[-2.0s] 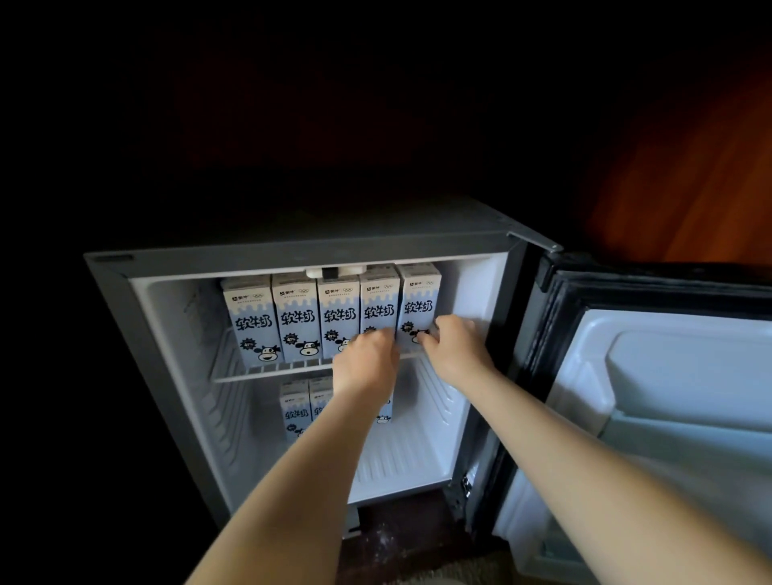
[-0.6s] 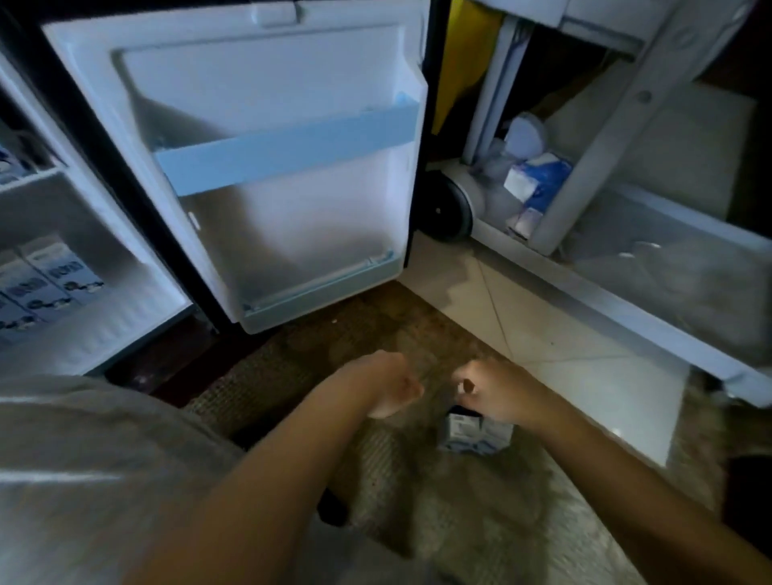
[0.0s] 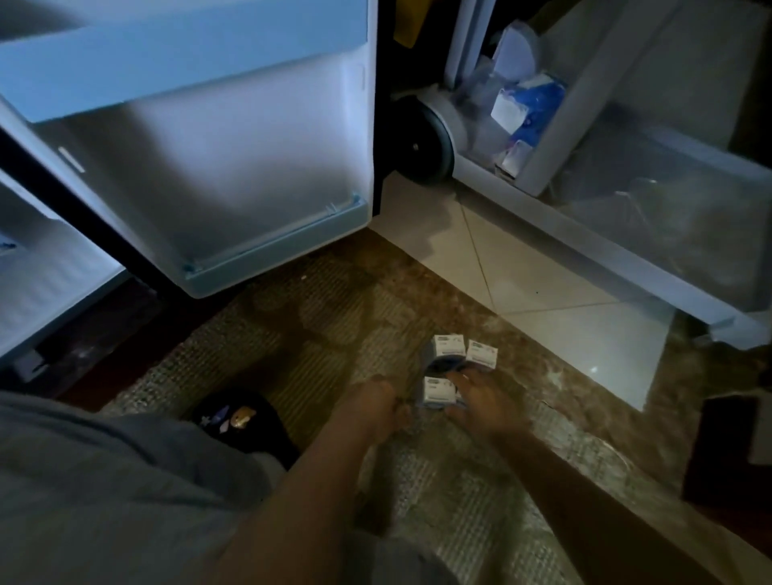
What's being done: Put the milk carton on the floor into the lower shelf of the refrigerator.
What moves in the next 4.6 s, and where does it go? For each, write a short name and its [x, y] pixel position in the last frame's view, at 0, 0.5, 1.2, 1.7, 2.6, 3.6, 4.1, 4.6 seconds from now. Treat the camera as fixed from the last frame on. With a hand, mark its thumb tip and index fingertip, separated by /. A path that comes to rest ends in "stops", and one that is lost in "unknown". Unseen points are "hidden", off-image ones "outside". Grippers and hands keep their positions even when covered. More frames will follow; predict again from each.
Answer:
blue and white milk carton: [435, 396] [401, 412] [378, 421] [340, 375] outside outside outside outside
blue and white milk carton: [444, 410] [425, 415] [417, 415] [399, 377] hidden outside outside outside
left hand: [408, 405]/[397, 388] [388, 423]/[385, 379] [377, 411]/[369, 394] [348, 352]/[330, 342] outside outside outside outside
right hand: [445, 407]/[445, 371] [410, 416]/[420, 398] [422, 412]/[423, 381] [393, 359]/[413, 352] outside outside outside outside

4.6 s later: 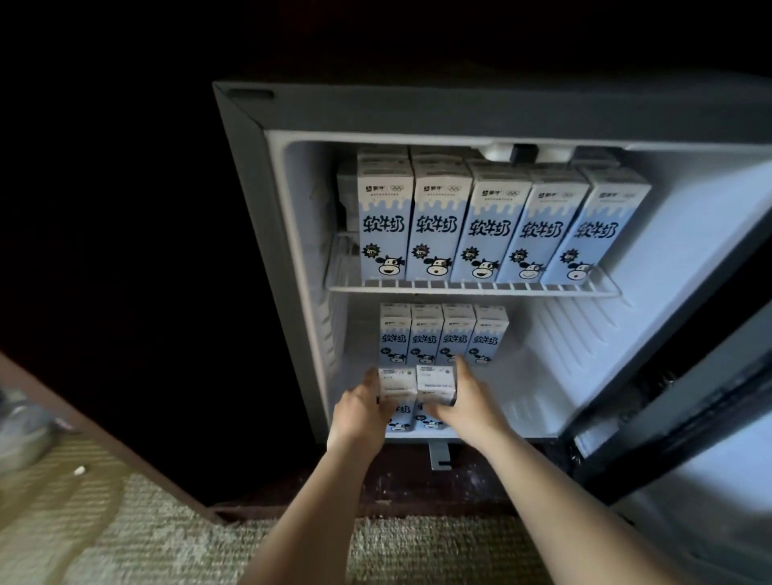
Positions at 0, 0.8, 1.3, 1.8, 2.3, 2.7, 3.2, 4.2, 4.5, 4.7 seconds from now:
blue and white milk carton: [398, 398] [397, 367] [396, 356] [395, 344] stops
blue and white milk carton: [434, 396] [432, 363] [428, 352] [431, 344] stops
left hand: [393, 399]/[383, 371] [392, 376]/[382, 368] [392, 367]/[384, 368] [400, 399]/[382, 403] [507, 391]/[466, 385] outside outside outside outside outside
right hand: [425, 408]/[444, 359] [423, 378]/[433, 382] [423, 368]/[429, 365] [442, 391]/[454, 400] [531, 366]/[550, 373] outside outside outside outside outside

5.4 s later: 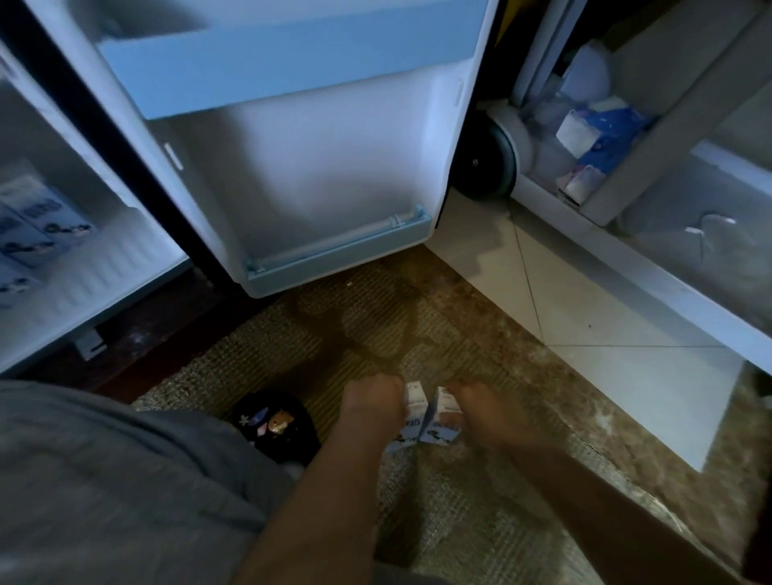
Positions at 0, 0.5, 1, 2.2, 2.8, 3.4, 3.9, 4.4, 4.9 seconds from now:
blue and white milk carton: [409, 416] [345, 359] outside outside outside [0, 263] [8, 247] [17, 240] [8, 239]
blue and white milk carton: [442, 417] [396, 355] [9, 199] outside outside [25, 239] [42, 223] [46, 213] [56, 220]
left hand: [400, 400]/[396, 386] [357, 321]/[348, 304] outside outside outside outside/[22, 285] [3, 272]/[34, 282] [24, 281]/[38, 291] [31, 275]/[55, 301]
right hand: [444, 412]/[442, 389] [385, 331]/[388, 300] [98, 186]/[114, 127] outside [21, 265]/outside [40, 260]/[49, 243] [38, 250]/[77, 240] [42, 240]/[91, 236] [65, 247]/[105, 253]

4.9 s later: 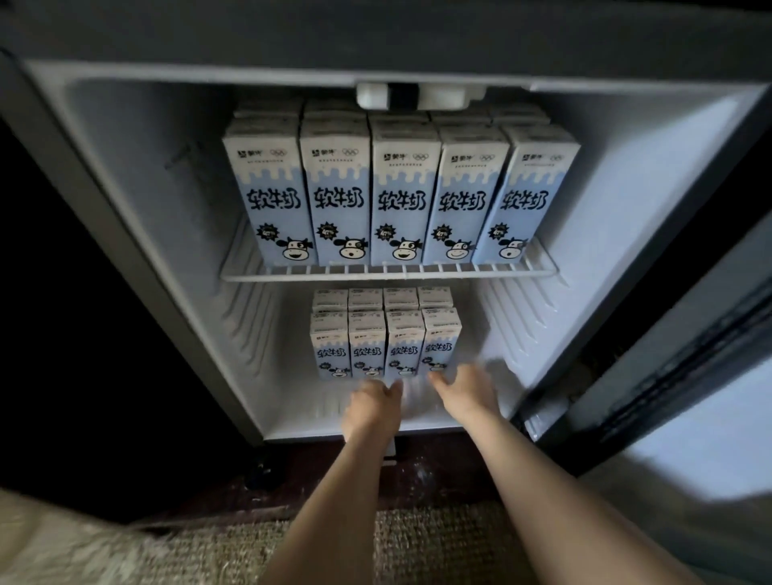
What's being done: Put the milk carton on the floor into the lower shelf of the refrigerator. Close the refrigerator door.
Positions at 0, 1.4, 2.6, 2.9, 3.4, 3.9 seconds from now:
mini refrigerator door: [694, 428] [694, 428] [747, 519] [607, 500] [441, 447] [412, 364]

